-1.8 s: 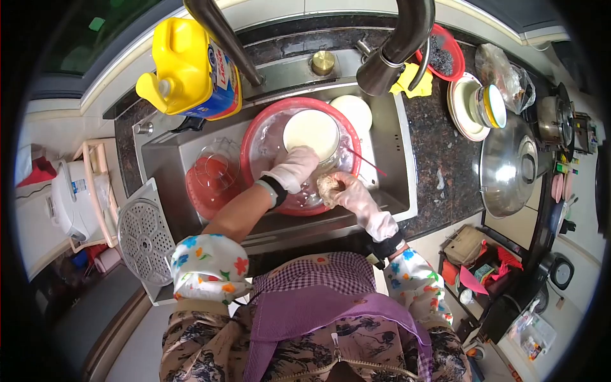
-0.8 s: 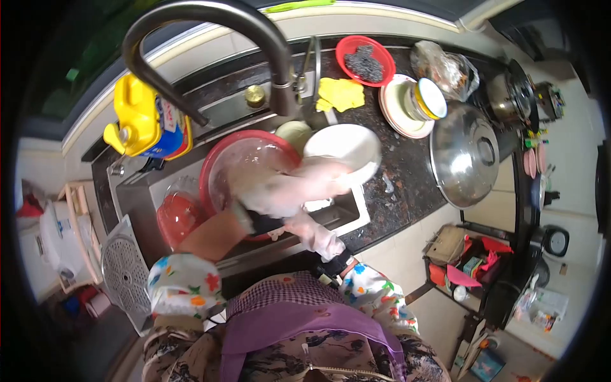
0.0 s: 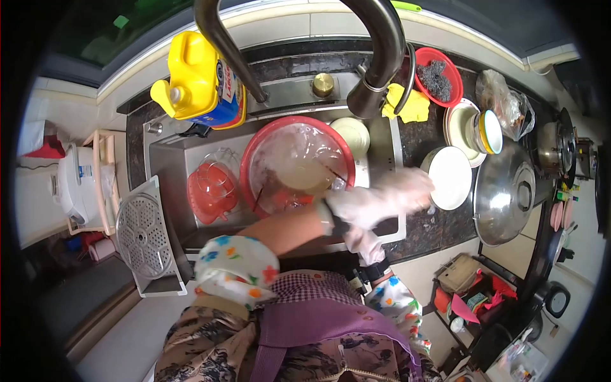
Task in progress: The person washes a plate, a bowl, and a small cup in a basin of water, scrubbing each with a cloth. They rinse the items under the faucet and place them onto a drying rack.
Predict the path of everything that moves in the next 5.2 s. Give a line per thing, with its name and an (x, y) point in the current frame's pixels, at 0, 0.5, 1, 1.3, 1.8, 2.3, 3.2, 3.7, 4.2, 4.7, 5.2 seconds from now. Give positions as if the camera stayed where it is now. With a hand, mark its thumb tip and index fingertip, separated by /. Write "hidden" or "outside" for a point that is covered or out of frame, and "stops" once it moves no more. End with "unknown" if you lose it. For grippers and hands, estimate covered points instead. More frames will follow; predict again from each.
white plate with red rim: hidden (299, 170) (304, 159) (283, 163) (286, 177) (289, 180) (283, 165) (277, 163) (289, 167) (295, 176) (291, 184)
beige dishcloth: hidden (330, 187) (334, 183) (338, 186) (284, 165) (289, 160) (272, 194) (312, 156) (300, 169) (276, 177) (308, 169)
left hand: (414, 194)/(420, 185) (283, 181)/(285, 180) (286, 167)/(288, 171) (269, 165)/(267, 159) (257, 165)/(263, 167) (264, 171)/(269, 173) (253, 160)/(263, 164) (253, 161)/(257, 161) (262, 160)/(268, 163) (262, 161)/(272, 166) (268, 176)/(270, 175)
right hand: (337, 225)/(331, 209) (334, 187)/(331, 179) (345, 185)/(342, 180) (346, 183)/(341, 178) (288, 169)/(286, 152) (288, 169)/(289, 154) (272, 201)/(268, 188) (312, 163)/(311, 145) (305, 177)/(308, 153) (277, 191)/(265, 170) (309, 173)/(303, 163)

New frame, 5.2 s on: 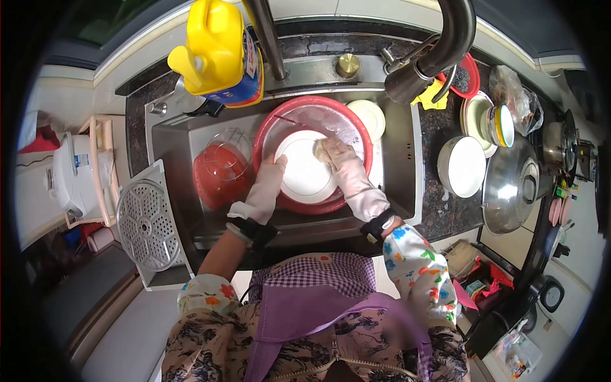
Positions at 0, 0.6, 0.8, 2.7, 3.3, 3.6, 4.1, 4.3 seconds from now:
white plate with red rim: (307, 166) (301, 155) (302, 145) (309, 156) (301, 156) (312, 159) (312, 141) (314, 144)
beige dishcloth: (326, 151) (325, 136) (318, 169) (315, 153) (323, 157) (337, 143) (375, 192) (387, 203)
left hand: (283, 157)/(285, 157) (278, 142)/(281, 138) (276, 141)/(277, 139) (296, 153)/(301, 141) (286, 150)/(288, 142) (313, 157)/(313, 153) (319, 170)/(324, 165) (321, 169)/(322, 169)
right hand: (327, 155)/(320, 145) (319, 131)/(318, 130) (316, 170)/(318, 170) (312, 160)/(320, 134) (314, 163)/(314, 148) (337, 138)/(333, 135) (372, 165)/(365, 182) (391, 177)/(379, 189)

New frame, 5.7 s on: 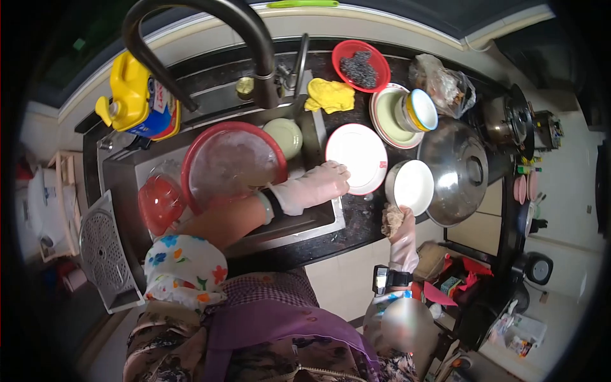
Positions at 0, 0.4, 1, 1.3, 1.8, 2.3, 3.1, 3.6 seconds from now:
small white bowl with blue pattern: hidden hidden (259, 178) (270, 177) (265, 191) (235, 166) (246, 194) (239, 175)
beige dishcloth: (392, 220) (383, 221) (277, 209) (285, 200) (262, 171) (241, 196) (238, 169) (232, 177)
left hand: (334, 187)/(339, 184) (285, 178)/(289, 162) (258, 196)/(261, 184) (265, 197)/(273, 193) (258, 205)/(266, 204) (222, 180)/(217, 153) (230, 196)/(235, 182) (224, 172)/(229, 172)
right hand: (402, 206)/(391, 206) (400, 200)/(384, 200) (280, 185)/(271, 186) (290, 176)/(280, 175) (257, 171)/(256, 155) (242, 179)/(235, 187) (233, 171)/(234, 161) (237, 187)/(230, 174)

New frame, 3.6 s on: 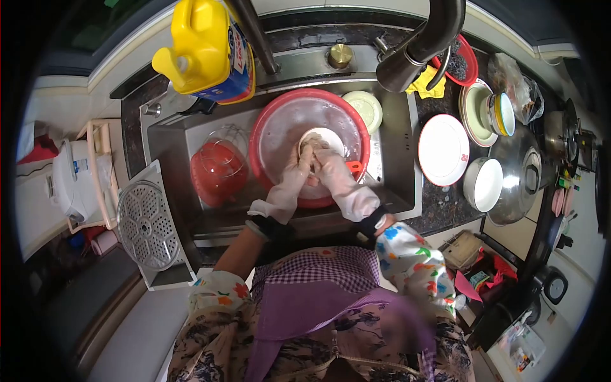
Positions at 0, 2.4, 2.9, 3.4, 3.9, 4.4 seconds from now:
small white bowl with blue pattern: (322, 150) (314, 157) (324, 165) (311, 142) (300, 146) (304, 161)
beige dishcloth: (311, 150) (332, 152) (342, 152) (334, 155) (321, 134) (328, 156)
left hand: (308, 146)/(308, 144) (302, 166)/(293, 139) (313, 188)/(314, 169) (296, 138)/(308, 136) (290, 135)/(304, 137) (296, 148)/(307, 151)
right hand: (315, 161)/(309, 146) (321, 155)/(322, 145) (332, 157)/(333, 148) (333, 134)/(325, 129) (315, 138)/(310, 130) (331, 154)/(323, 157)

